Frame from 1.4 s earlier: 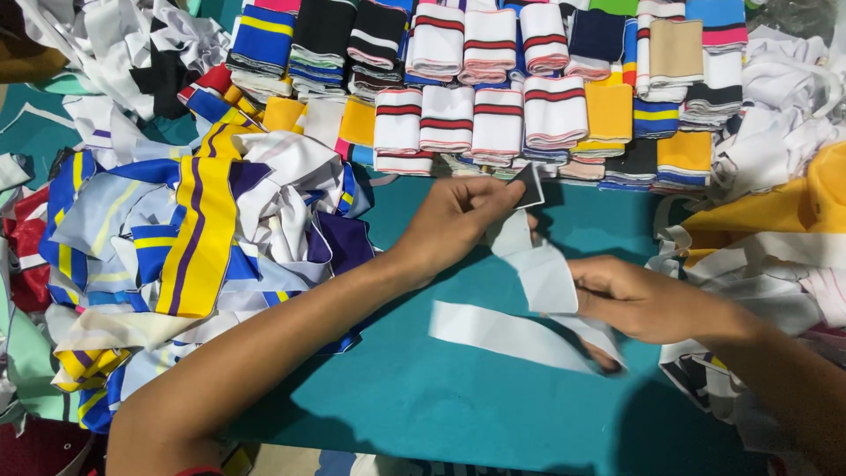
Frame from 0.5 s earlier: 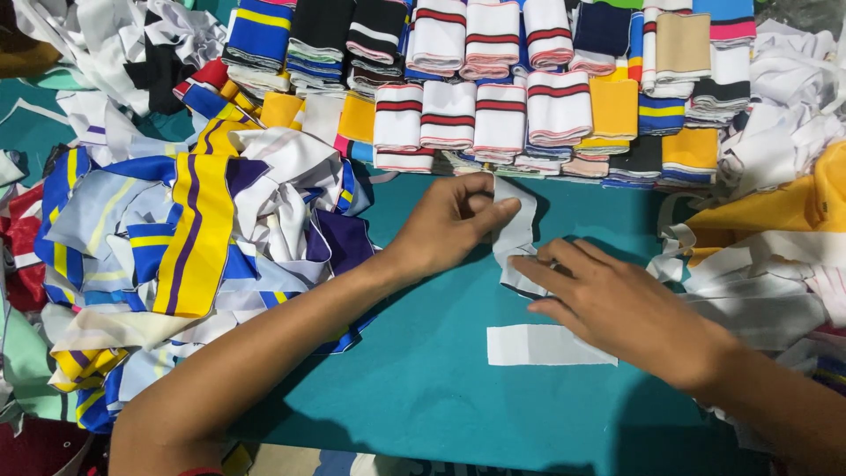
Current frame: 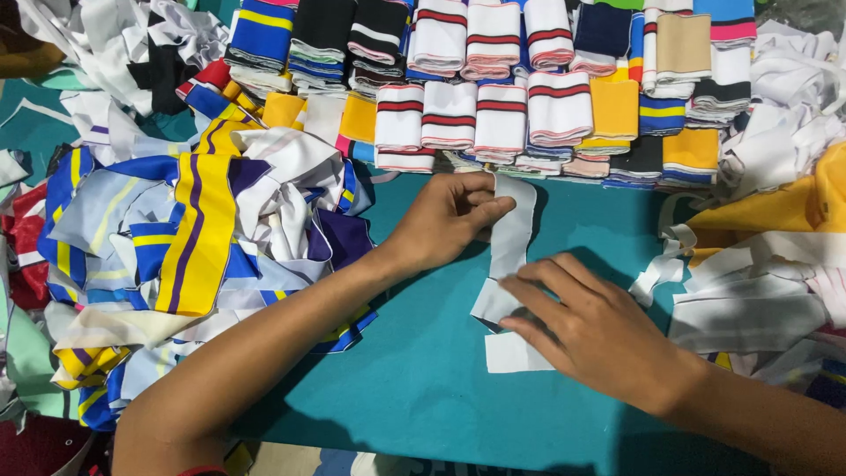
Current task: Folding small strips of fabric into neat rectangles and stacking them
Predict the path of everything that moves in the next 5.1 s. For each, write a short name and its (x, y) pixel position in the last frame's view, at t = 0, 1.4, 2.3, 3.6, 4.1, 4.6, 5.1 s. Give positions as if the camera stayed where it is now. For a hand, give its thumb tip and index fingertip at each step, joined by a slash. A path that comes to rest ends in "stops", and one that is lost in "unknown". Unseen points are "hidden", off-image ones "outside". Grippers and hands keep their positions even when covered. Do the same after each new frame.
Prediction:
left hand: (512, 201)/(482, 219) (510, 213)/(520, 193) stops
right hand: (506, 328)/(498, 283) (529, 214)/(530, 203) (540, 213)/(528, 209) stops

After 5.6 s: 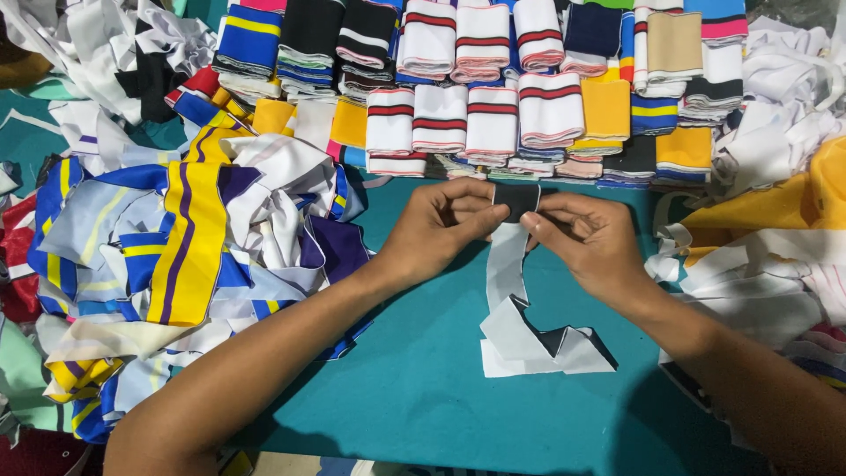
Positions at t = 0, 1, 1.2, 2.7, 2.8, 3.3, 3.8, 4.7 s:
left hand: (500, 214)/(505, 200) (505, 216)/(513, 200) (504, 223)/(513, 205) (514, 224)/(518, 204) (518, 230)/(519, 210) (506, 219)/(511, 195) (490, 222)/(510, 215) (505, 230)/(512, 205)
right hand: (524, 220)/(518, 211) (531, 214)/(530, 202) (536, 214)/(534, 195) (535, 216)/(530, 208) (536, 215)/(531, 208) (532, 219)/(527, 204) (546, 221)/(531, 221) (535, 225)/(543, 171)

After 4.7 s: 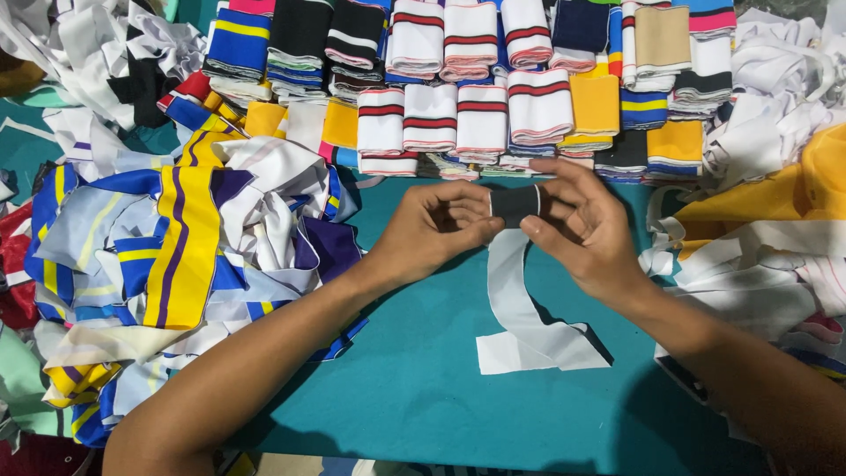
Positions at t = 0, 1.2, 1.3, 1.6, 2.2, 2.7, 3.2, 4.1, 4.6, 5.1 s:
black-and-white fabric strip: (509, 279) (519, 287) (520, 288) (522, 284) (523, 275) (526, 270) (529, 275) (529, 270) (529, 269) (536, 264)
left hand: (496, 228)/(502, 203) (482, 222)/(498, 210) (487, 218)/(507, 210) (494, 220)/(510, 195) (496, 218)/(503, 201) (495, 222)/(505, 201) (490, 218)/(506, 191) (497, 216)/(496, 193) (493, 209)/(495, 190) (502, 211)/(507, 199)
right hand: (525, 222)/(532, 168) (533, 219)/(524, 212) (537, 216)/(523, 217) (544, 218)/(526, 216) (519, 218)/(513, 208) (525, 215)/(520, 195) (531, 214)/(524, 199) (523, 208)/(514, 197) (526, 212)/(515, 208) (538, 205)/(531, 199)

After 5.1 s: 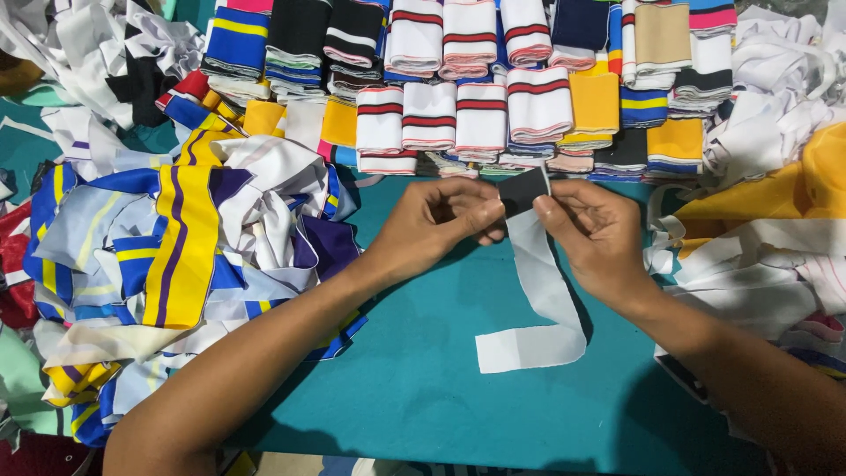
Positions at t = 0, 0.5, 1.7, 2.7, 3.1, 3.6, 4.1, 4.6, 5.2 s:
black-and-white fabric strip: (535, 262) (529, 262) (521, 251) (511, 252) (519, 251) (514, 246) (513, 251) (515, 245) (512, 236)
left hand: (502, 209)/(507, 197) (503, 221)/(508, 197) (489, 198)/(488, 171) (494, 207)/(494, 178) (501, 223)/(502, 182) (500, 218)/(505, 204) (485, 211)/(498, 196) (502, 225)/(510, 204) (496, 219)/(504, 195)
right hand: (537, 202)/(530, 197) (529, 203)/(518, 194) (510, 230)/(507, 206) (528, 213)/(522, 185) (531, 209)/(526, 196) (526, 211)/(518, 200) (537, 205)/(523, 195) (528, 214)/(526, 189) (522, 214)/(516, 195)

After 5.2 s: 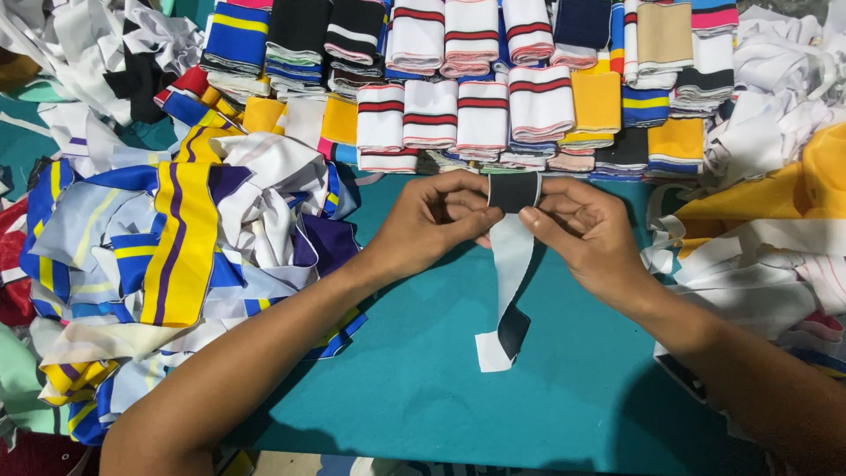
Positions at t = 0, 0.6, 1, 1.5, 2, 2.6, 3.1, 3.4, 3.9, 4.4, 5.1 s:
black-and-white fabric strip: (513, 235) (517, 241) (511, 228) (516, 224) (516, 235) (513, 215) (514, 211) (516, 232) (519, 218) (517, 205) (514, 224)
right hand: (523, 214)/(516, 195) (532, 213)/(526, 194) (525, 214)/(517, 194) (527, 209)/(517, 196) (548, 205)/(524, 191) (527, 214)/(517, 197) (526, 214)/(516, 198) (541, 212)/(524, 202) (532, 213)/(530, 180) (526, 211)/(519, 197) (532, 214)/(519, 193)

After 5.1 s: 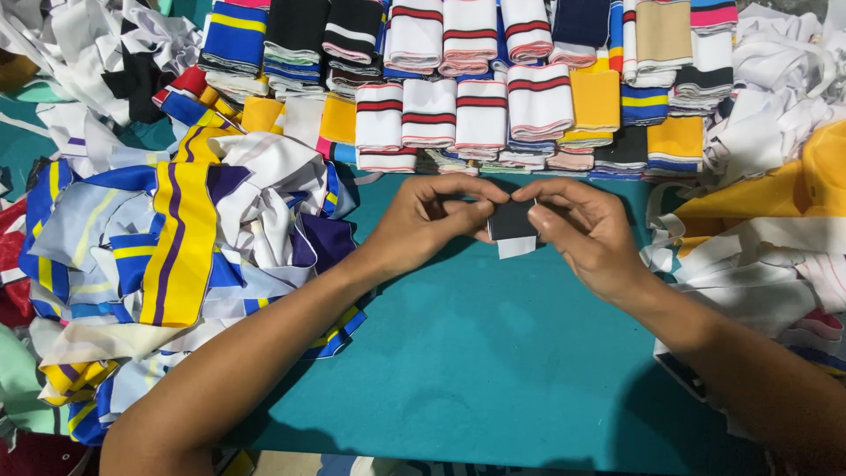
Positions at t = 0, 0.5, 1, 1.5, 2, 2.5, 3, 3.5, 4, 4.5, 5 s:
black-and-white fabric strip: (513, 223) (510, 208) (512, 204) (522, 231) (514, 225) (508, 219) (509, 210) (652, 19) (578, 23) (563, 30) (563, 30)
left hand: (488, 210)/(504, 192) (499, 221)/(498, 179) (506, 232)/(504, 189) (499, 229)/(518, 222) (508, 227)/(507, 209) (506, 228)/(504, 213) (505, 223)/(503, 211) (504, 236)/(506, 222) (502, 236)/(503, 217) (497, 231)/(499, 228) (314, 178)/(300, 154)
right hand: (531, 213)/(518, 192) (525, 215)/(525, 164) (525, 214)/(528, 169) (534, 207)/(524, 185) (515, 221)/(521, 193) (516, 214)/(510, 206) (519, 211)/(517, 192) (684, 7)/(666, 11) (584, 3)/(578, 0) outside (415, 245)/(427, 244)

